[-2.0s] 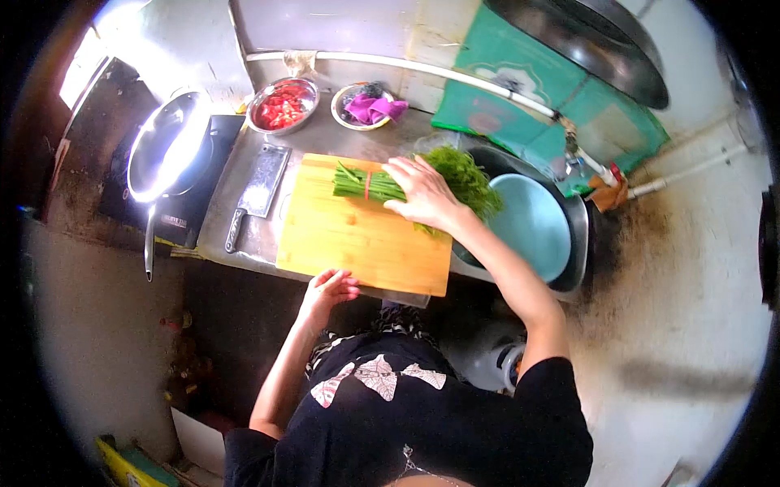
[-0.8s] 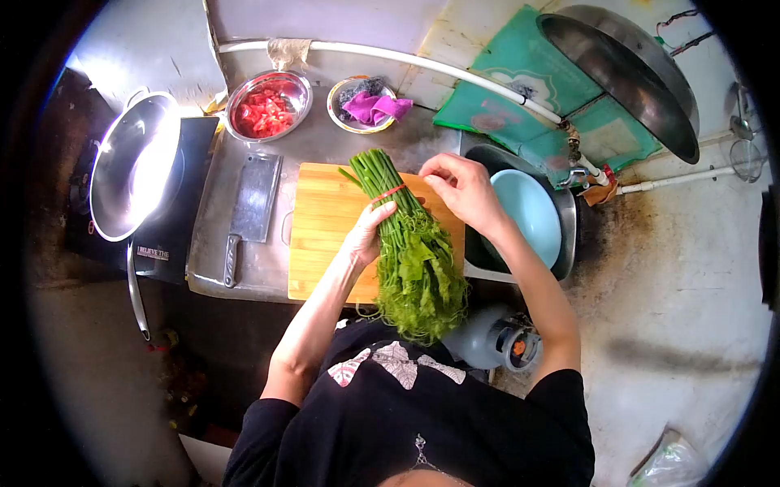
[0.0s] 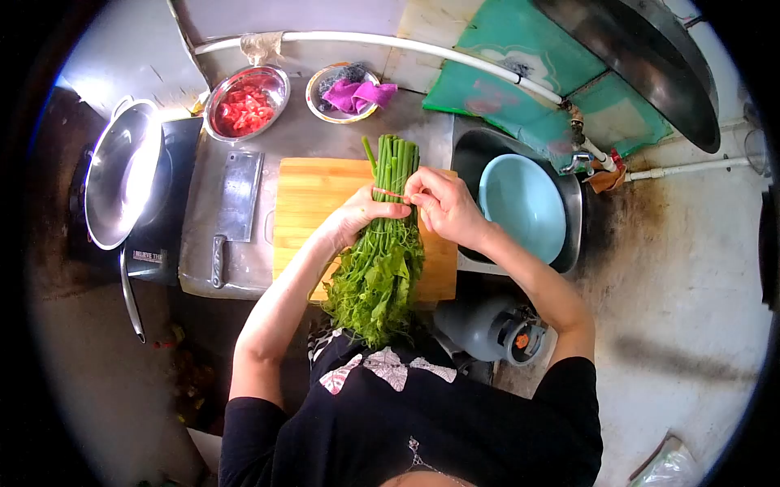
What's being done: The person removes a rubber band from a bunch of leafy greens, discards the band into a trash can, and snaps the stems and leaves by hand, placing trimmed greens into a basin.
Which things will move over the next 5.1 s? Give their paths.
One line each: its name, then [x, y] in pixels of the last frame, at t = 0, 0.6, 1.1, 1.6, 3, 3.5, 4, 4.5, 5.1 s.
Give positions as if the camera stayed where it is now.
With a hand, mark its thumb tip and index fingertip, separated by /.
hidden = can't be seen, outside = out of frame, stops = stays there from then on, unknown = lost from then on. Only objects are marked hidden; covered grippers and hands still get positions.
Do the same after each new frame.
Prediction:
bunch of leafy greens: [383, 246] [369, 251] [347, 256] [335, 242] [341, 227] [362, 229] stops
red rubber band: [390, 194] [429, 170] [489, 153] hidden hidden hidden [416, 187] [441, 203] [523, 247]
thin strip of stem fiber: hidden hidden hidden hidden hidden [410, 198] [405, 202] [427, 218] [532, 248]
left hand: [406, 210]/[408, 199] [427, 226]/[428, 203] [409, 247]/[408, 236] [390, 222]/[387, 214] [404, 210]/[401, 197] [395, 198]/[394, 186] [401, 202]/[403, 196] [395, 180]/[394, 185] [434, 187]/[439, 164]
right hand: [415, 196]/[418, 195] [443, 165]/[441, 178] [489, 155]/[486, 158] [424, 199]/[425, 185] [421, 191]/[424, 189] [426, 199]/[426, 203] [428, 182]/[421, 188] [451, 202]/[449, 207] [540, 244]/[534, 245]

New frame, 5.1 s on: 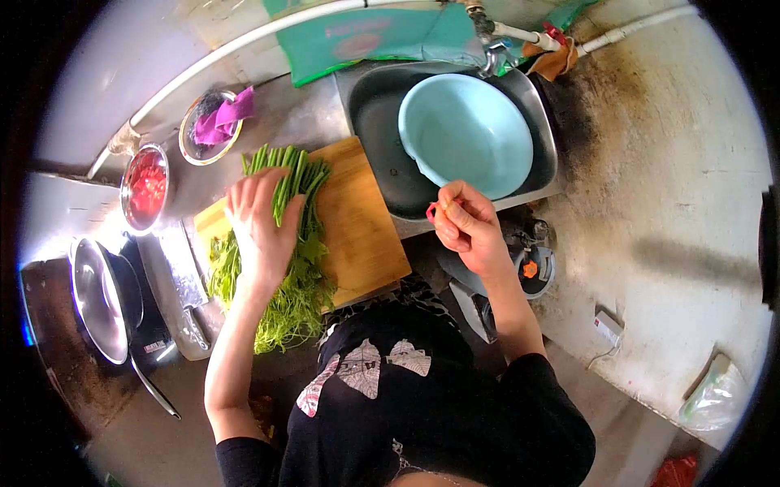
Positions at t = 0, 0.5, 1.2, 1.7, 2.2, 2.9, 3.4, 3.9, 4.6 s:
red rubber band: [431, 213] [477, 243] [544, 390] [559, 407] [589, 383] [540, 327] [522, 324] [531, 345] [521, 428]
thin strip of stem fiber: [446, 209] [484, 273] [536, 397] [546, 441] hidden hidden hidden hidden hidden
left hand: [295, 193]/[283, 168] [461, 247]/[463, 242] [544, 393]/[539, 390] [560, 409]/[557, 407] [592, 382]/[589, 380] [545, 324]/[543, 321] [526, 322]/[525, 319] [534, 346]/[534, 343] [525, 430]/[523, 432]
right hand: [454, 199]/[447, 204] [505, 256]/[498, 248] [543, 404]/[543, 388] [546, 447]/[545, 445] [569, 395]/[573, 386] [516, 320]/[525, 315] [527, 315]/[526, 308] [513, 312]/[514, 311] [450, 399]/[448, 398]

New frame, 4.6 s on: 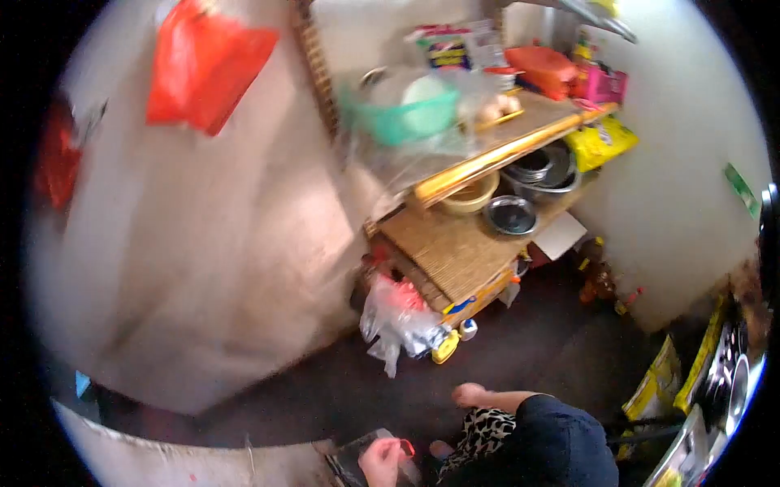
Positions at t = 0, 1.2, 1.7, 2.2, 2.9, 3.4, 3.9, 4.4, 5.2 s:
red rubber band: [406, 448] [483, 112] [480, 108] hidden hidden hidden hidden hidden hidden
left hand: [396, 442]/[393, 433] [475, 102]/[473, 101] [490, 96]/[482, 89] [683, 229]/[693, 234] unknown
right hand: [456, 404]/[452, 399] [597, 382]/[595, 381] [580, 391]/[578, 390] [591, 446]/[591, 445] unknown

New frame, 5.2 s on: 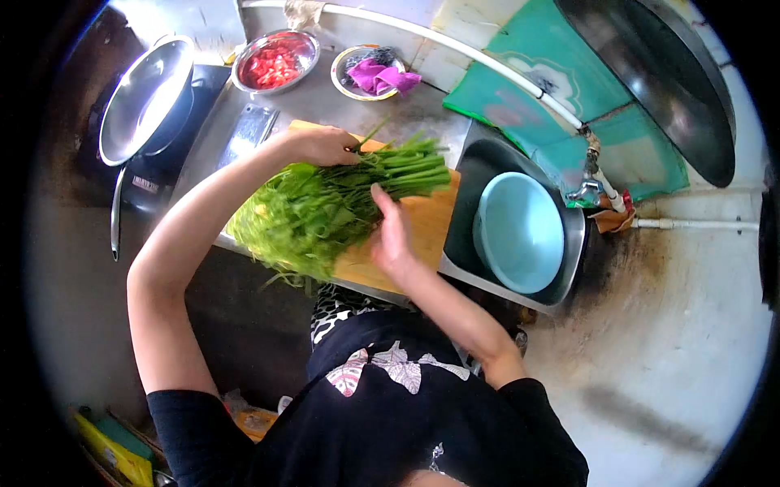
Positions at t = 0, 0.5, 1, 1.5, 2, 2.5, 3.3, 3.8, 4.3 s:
bunch of leafy greens: [334, 205] [323, 191] stops
leafy green shoot: [363, 138] [382, 134] [395, 151] [373, 157] [390, 168] [375, 195] [336, 244] [338, 243] [313, 214]
left hand: [354, 163]/[353, 156] [369, 142]/[370, 140] [377, 152]/[376, 148] [361, 170]/[358, 163] [405, 185]/[405, 179] [425, 218]/[435, 203] [385, 251]/[384, 248] [390, 259]/[386, 247] [346, 209]/[351, 200]
right hand: [373, 187]/[368, 189] [446, 219]/[441, 208] [448, 172]/[446, 167] [441, 180]/[439, 176] [432, 187]/[434, 181] [450, 210]/[448, 212] [401, 254]/[399, 250] [467, 195]/[452, 197] [433, 178]/[438, 176]

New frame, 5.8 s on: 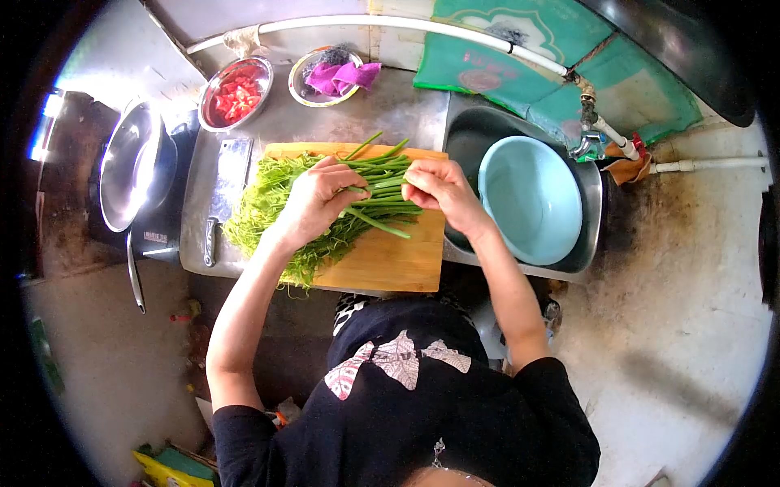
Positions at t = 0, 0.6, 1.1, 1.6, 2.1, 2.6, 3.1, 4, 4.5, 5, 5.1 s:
left hand: [362, 197]/[362, 190] [366, 200]/[372, 191] [357, 201]/[363, 190] [355, 203]/[362, 188] [355, 203]/[356, 191] [343, 199]/[348, 189] [343, 192]/[344, 183] [314, 153]/[317, 140] [365, 213]/[364, 199] [361, 218]/[361, 208] [366, 224]/[367, 213]
right hand: [415, 166]/[411, 185] [389, 187]/[405, 196] [388, 179]/[390, 197] [377, 185]/[384, 210] [364, 191]/[375, 197] [408, 151]/[395, 165] [398, 233]/[397, 247] [414, 221]/[416, 221] [416, 217]/[420, 224] [416, 219]/[417, 233] [408, 224]/[409, 236]

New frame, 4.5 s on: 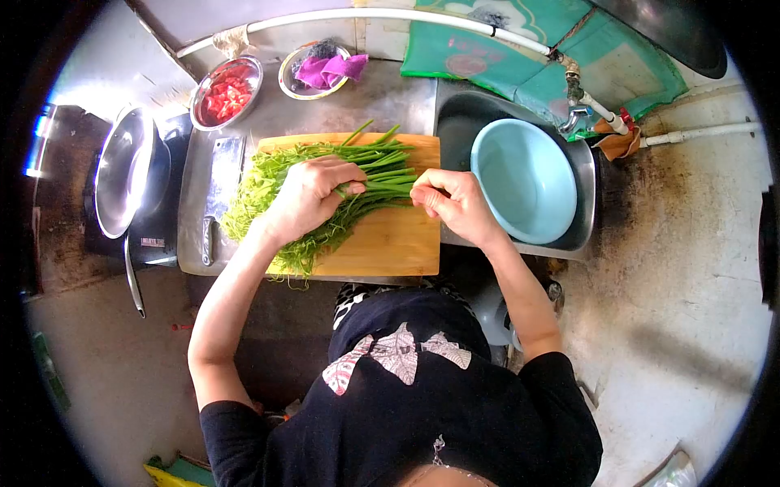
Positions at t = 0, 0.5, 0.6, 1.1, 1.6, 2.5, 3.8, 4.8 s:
long-stemmed green shoot: [368, 186] [367, 192] [370, 197] [371, 201] [370, 211] [252, 167] [354, 165] [323, 154]
left hand: [361, 191]/[359, 179] [356, 197]/[357, 187] [362, 202]/[362, 192] [364, 207]/[368, 199] [376, 208]/[374, 204] [283, 157]/[281, 144] [363, 169]/[363, 157] [323, 156]/[331, 146]
right hand: [411, 193]/[415, 200] [411, 193]/[413, 208] [404, 199]/[405, 211] [388, 204]/[400, 212] [383, 204]/[389, 213] [438, 159]/[437, 155] [383, 164]/[399, 168] [444, 140]/[433, 143]

